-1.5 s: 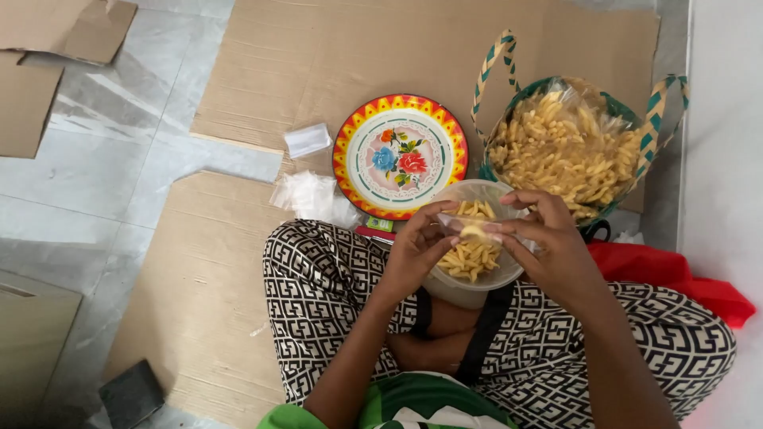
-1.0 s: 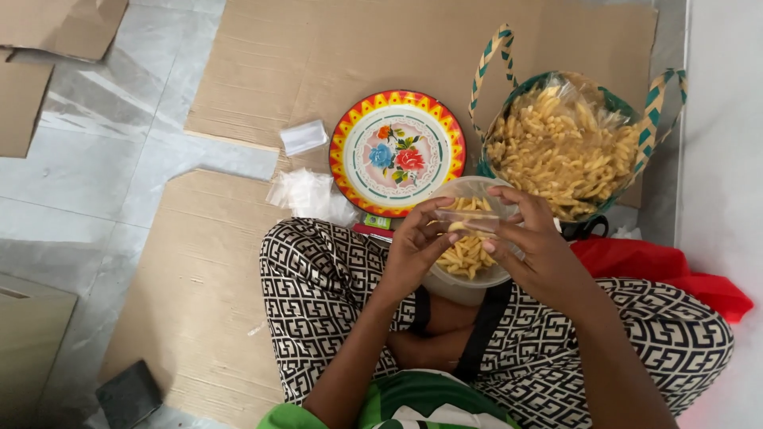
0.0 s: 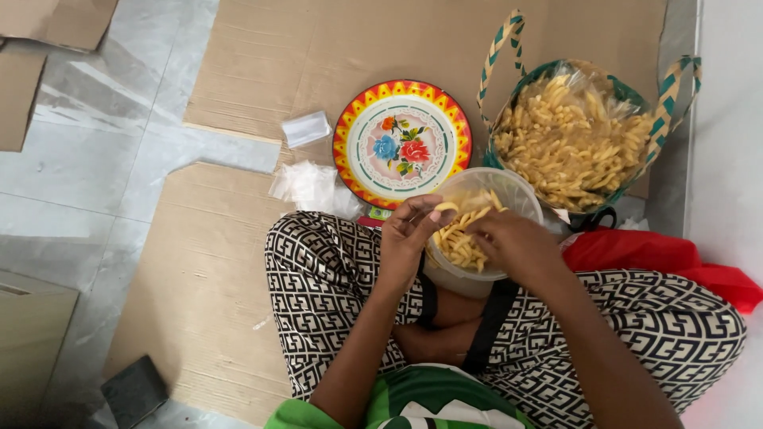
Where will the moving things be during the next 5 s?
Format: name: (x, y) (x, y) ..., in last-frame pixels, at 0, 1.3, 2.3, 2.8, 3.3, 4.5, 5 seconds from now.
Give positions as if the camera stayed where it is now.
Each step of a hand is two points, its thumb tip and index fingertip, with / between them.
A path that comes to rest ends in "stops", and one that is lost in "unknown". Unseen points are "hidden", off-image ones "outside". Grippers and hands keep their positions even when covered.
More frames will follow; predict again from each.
small clear plastic bag: (454, 211) (475, 217) (475, 217) (478, 219) stops
yellow snack stick: hidden (492, 212) (473, 217) hidden hidden hidden hidden
left hand: (440, 217)/(440, 201) (454, 222)/(455, 211) (457, 223)/(458, 207) (452, 220)/(457, 214) (467, 228)/(467, 213) (458, 222)/(462, 213) (457, 220)/(461, 212)
right hand: (480, 243)/(477, 236) (516, 215)/(516, 202) (502, 226)/(476, 211) (493, 233)/(477, 214) (486, 242)/(475, 218) (506, 229)/(500, 217) (499, 233)/(497, 221)

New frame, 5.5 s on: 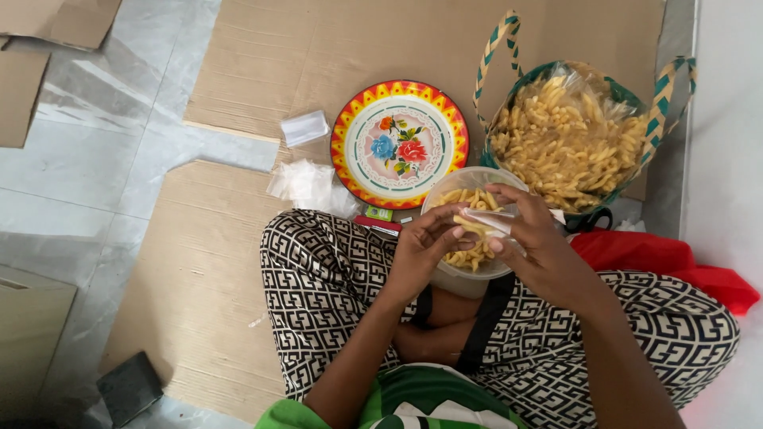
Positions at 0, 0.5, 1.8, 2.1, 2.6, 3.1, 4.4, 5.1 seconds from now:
small clear plastic bag: (483, 223) (480, 223) (478, 218) (482, 226) (478, 224) (482, 229) (464, 223) (462, 221)
left hand: (462, 230)/(465, 206) (460, 228)/(463, 213) (451, 219)/(457, 208) (458, 224)/(464, 212) (454, 223)/(461, 215) (465, 228)/(465, 214) (438, 221)/(438, 194) (437, 224)/(432, 195)
right hand: (492, 236)/(467, 213) (490, 240)/(473, 226) (490, 236)/(480, 218) (485, 245)/(479, 231) (492, 241)/(478, 220) (479, 249)/(474, 227) (492, 228)/(487, 217) (515, 237)/(513, 219)

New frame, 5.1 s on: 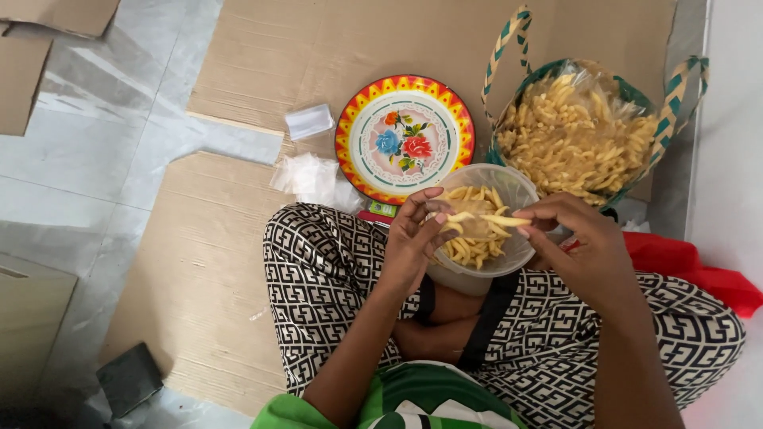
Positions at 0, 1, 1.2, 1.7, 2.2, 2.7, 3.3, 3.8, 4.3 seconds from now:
small clear plastic bag: (469, 218) (478, 220) (477, 217) (470, 214) (451, 204) (453, 208) (474, 216) stops
yellow snack stick: (507, 220) (469, 210) (464, 210) (453, 206) (438, 199) (439, 202) hidden hidden hidden
yellow snack stick: hidden hidden hidden hidden hidden (497, 188) (497, 208) (484, 202) (481, 207)
left hand: (443, 220)/(438, 191) (461, 220)/(458, 192) (464, 220)/(461, 191) (449, 214)/(446, 187) (434, 208)/(432, 182) (435, 211)/(431, 184) (454, 219)/(451, 197) (448, 211)/(455, 197) (447, 217)/(453, 209)
right hand: (523, 235)/(522, 217) (516, 218)/(502, 206) (508, 229)/(489, 206) (518, 219)/(492, 205) (483, 210)/(483, 208) (507, 197)/(506, 182) (522, 210)/(518, 195) (517, 209)/(515, 198) (508, 217)/(504, 209)

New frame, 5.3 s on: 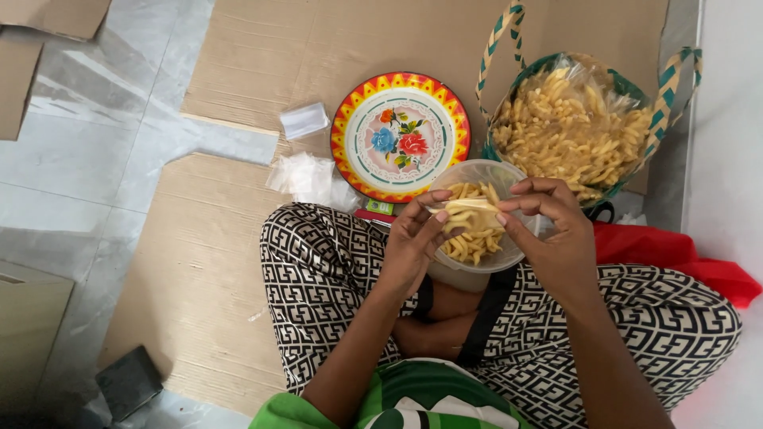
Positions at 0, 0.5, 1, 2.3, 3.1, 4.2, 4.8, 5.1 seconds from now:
small clear plastic bag: (469, 214) (469, 219) (472, 221) (459, 211) (453, 218) (452, 215) (429, 206) (429, 204)
left hand: (444, 212)/(448, 193) (444, 214)/(444, 192) (448, 217)/(453, 197) (423, 208)/(428, 182) (436, 229)/(440, 175) (440, 224)/(434, 173) (413, 216)/(398, 175) (411, 215)/(405, 183)
right hand: (497, 213)/(502, 203) (505, 213)/(509, 206) (507, 212)/(509, 206) (512, 205)/(516, 199) (488, 222)/(484, 218) (481, 227)/(474, 222) (485, 221)/(474, 214) (463, 225)/(469, 224)

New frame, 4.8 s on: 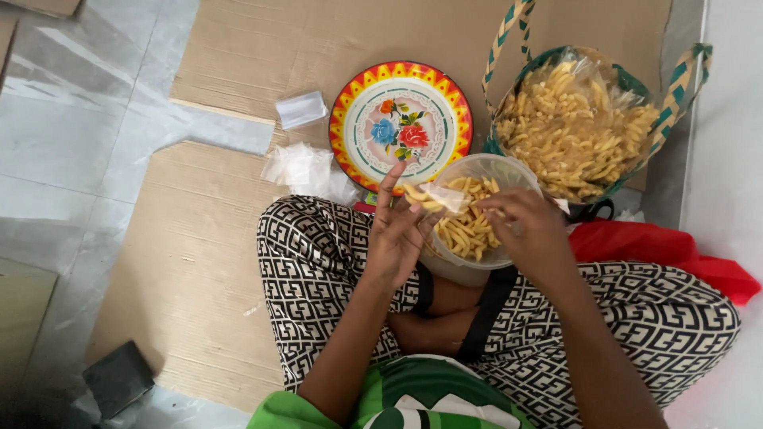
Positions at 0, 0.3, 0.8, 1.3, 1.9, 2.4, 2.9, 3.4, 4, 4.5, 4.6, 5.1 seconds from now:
small clear plastic bag: (434, 198) (433, 197) (439, 199) (445, 203) (446, 205) (436, 200) (442, 201) (450, 202) stops
yellow snack stick: hidden hidden hidden (488, 197) (476, 210) (467, 200) (472, 198) (464, 198) (461, 201) hidden hidden hidden
left hand: (417, 208)/(401, 166) (414, 207)/(409, 174) (420, 209)/(419, 175) (417, 204)/(423, 179) (417, 202)/(422, 188) (410, 197)/(410, 181) (415, 201)/(414, 185) (430, 203)/(426, 184) (442, 205)/(444, 179) (439, 204)/(442, 176) (438, 203)/(441, 174) (449, 213)/(447, 179)
right hand: (490, 214)/(479, 206) (465, 217)/(471, 216) (476, 210)/(478, 207) (505, 196)/(502, 190) (495, 209)/(492, 199) (498, 201)/(503, 194) (493, 204)/(500, 196) (483, 206)/(490, 202) (477, 208)/(485, 203) (483, 209)/(468, 201) (479, 221)/(461, 194) (473, 228)/(463, 192)

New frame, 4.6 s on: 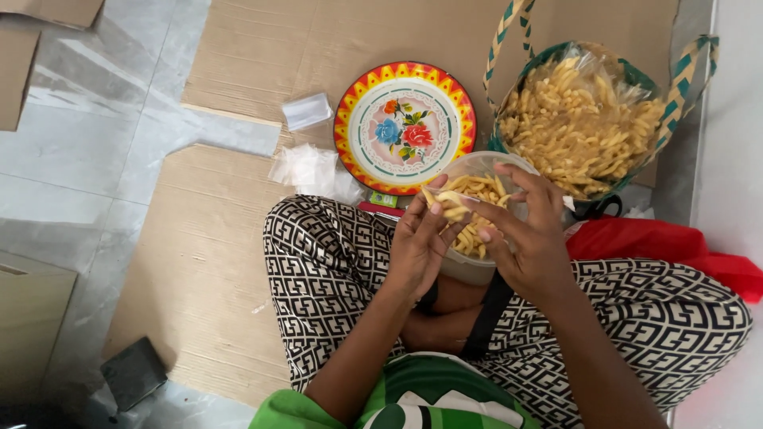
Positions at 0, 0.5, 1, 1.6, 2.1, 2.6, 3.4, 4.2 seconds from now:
small clear plastic bag: (451, 204) (454, 202) (458, 212) (461, 209) (468, 212) (468, 213) (457, 221) (447, 218)
left hand: (440, 205)/(444, 176) (452, 214)/(451, 180) (440, 212)/(442, 179) (445, 211)/(446, 188) (448, 210)/(452, 184) (463, 224)/(463, 186) (472, 236)/(471, 211) (455, 230)/(459, 199)
right hand: (480, 222)/(463, 196) (475, 229)/(465, 194) (484, 232)/(471, 214) (498, 206)/(481, 198) (485, 215)/(483, 202) (488, 216)/(498, 204) (511, 222)/(474, 204) (596, 238)/(594, 214)

